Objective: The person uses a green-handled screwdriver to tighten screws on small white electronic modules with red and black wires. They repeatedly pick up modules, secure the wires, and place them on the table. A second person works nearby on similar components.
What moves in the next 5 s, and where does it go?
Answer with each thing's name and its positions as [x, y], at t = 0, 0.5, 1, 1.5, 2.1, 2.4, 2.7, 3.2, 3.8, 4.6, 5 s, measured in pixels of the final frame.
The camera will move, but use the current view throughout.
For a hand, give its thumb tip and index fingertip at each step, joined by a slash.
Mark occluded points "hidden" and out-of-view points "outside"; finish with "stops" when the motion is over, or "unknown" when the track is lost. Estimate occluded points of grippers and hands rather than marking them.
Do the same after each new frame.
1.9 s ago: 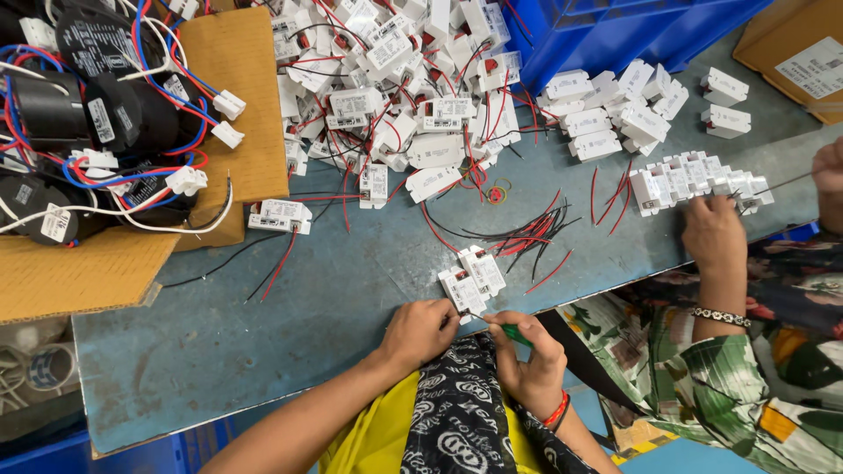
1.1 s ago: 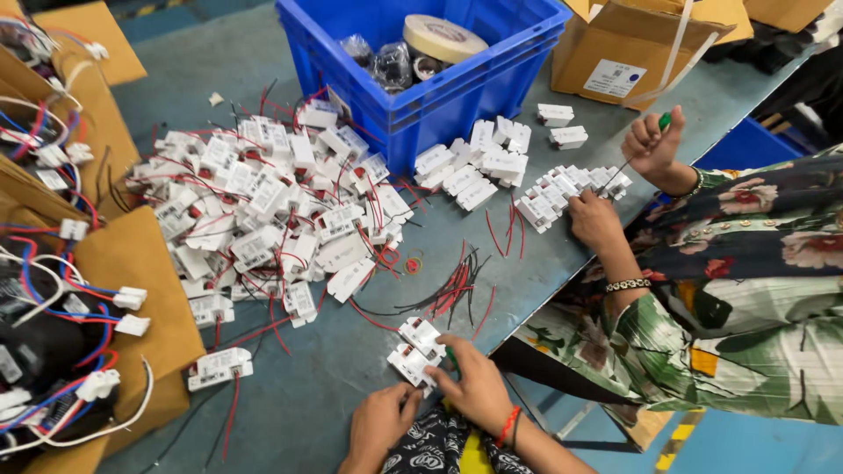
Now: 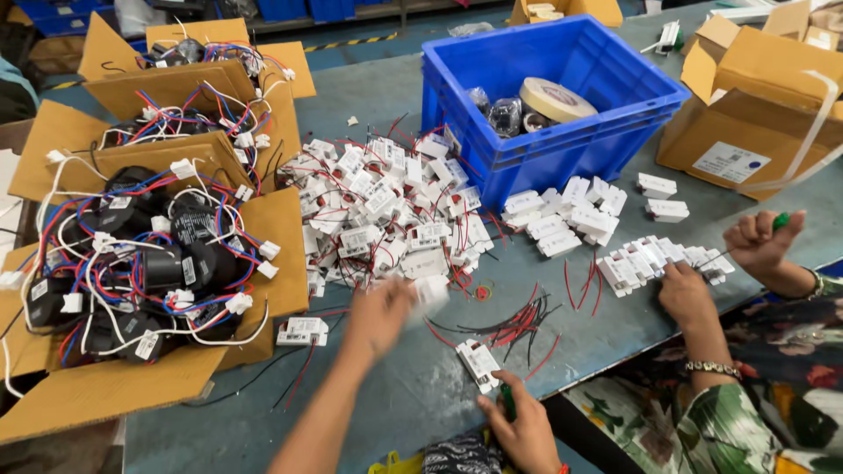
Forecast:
green-handled screwdriver: [507, 399] [608, 417] [550, 381] [575, 384] [575, 379] [572, 378] [569, 379] [560, 367] [533, 381] [501, 386] [498, 386]
small white electronic module: [479, 365] [479, 365] [469, 397] [462, 382] stops
short black wire: hidden hidden hidden hidden hidden hidden [480, 303] [493, 293] [413, 384] [437, 393] [438, 390]
short red wire: hidden hidden hidden hidden hidden hidden hidden [506, 285] [420, 385] hidden hidden
left hand: [409, 292]/[410, 297] [489, 332]/[489, 310] [480, 381]/[482, 359] [520, 329]/[515, 320] [513, 328]/[514, 324] [521, 325]/[520, 318] [488, 312]/[484, 307] [508, 292]/[506, 275] [413, 383]/[416, 379] [439, 396]/[436, 395] [439, 395]/[436, 395]
right hand: [482, 403]/[497, 375] [590, 407]/[596, 397] [565, 370]/[567, 367] [557, 383]/[587, 366] [557, 378]/[586, 359] [555, 378]/[585, 359] [551, 377]/[581, 357] [543, 368]/[569, 347] [519, 383]/[547, 360] [488, 390]/[507, 365] [486, 390]/[502, 367]

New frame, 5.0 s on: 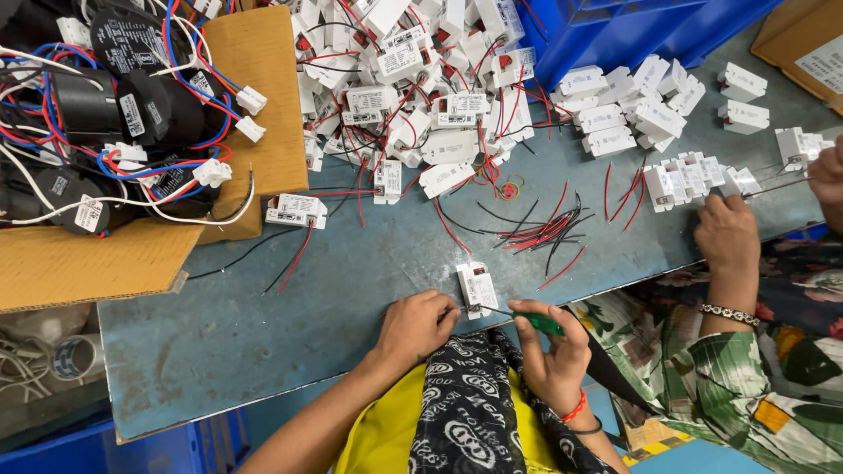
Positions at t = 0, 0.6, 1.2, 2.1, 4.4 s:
left hand: [458, 314]/[453, 312] [457, 312]/[452, 311] [461, 310]/[452, 313] [436, 292]/[427, 284] [440, 329]/[437, 326]
right hand: [520, 322]/[552, 305] [514, 319]/[544, 303] [504, 318]/[533, 304] [530, 327]/[565, 313] unknown

